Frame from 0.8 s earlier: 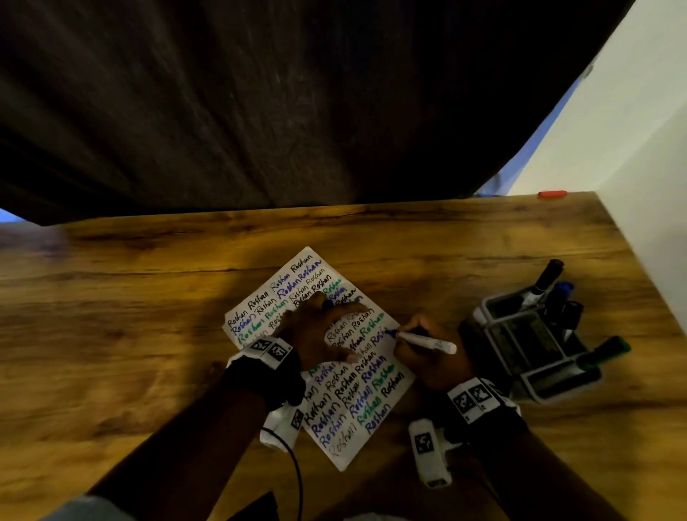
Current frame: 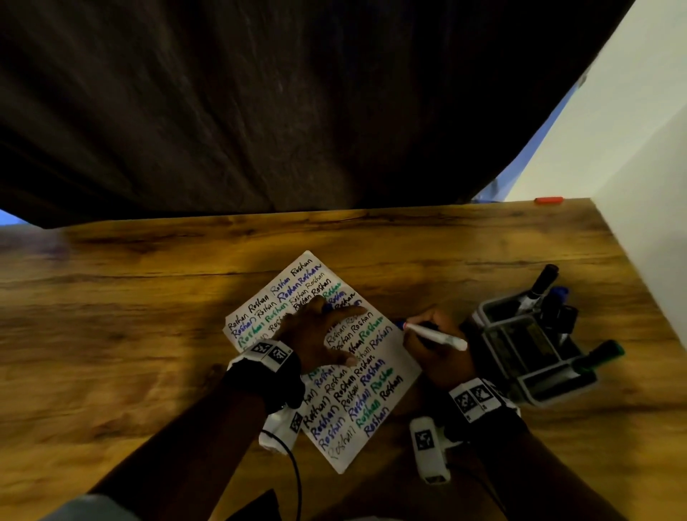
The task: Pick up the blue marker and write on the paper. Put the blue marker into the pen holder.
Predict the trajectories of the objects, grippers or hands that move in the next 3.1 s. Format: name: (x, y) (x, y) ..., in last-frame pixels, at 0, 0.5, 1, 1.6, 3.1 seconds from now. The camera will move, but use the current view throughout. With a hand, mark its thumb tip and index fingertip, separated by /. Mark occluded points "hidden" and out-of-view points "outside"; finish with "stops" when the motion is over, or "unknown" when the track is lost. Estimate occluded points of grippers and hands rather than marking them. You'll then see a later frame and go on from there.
blue marker with white barrel: (434, 335) (423, 308) (415, 334) (437, 332) (572, 358)
blue marker cap: (327, 309) (337, 320) (360, 344) (386, 352) (578, 346)
left hand: (360, 358)/(363, 302) (364, 335)/(345, 269) (394, 364)/(381, 288) (392, 346)/(404, 311) (490, 345)/(482, 336)
right hand: (403, 334)/(407, 328) (404, 315)/(396, 309) (388, 343)/(389, 353) (401, 339)/(412, 353) (545, 367)/(550, 369)

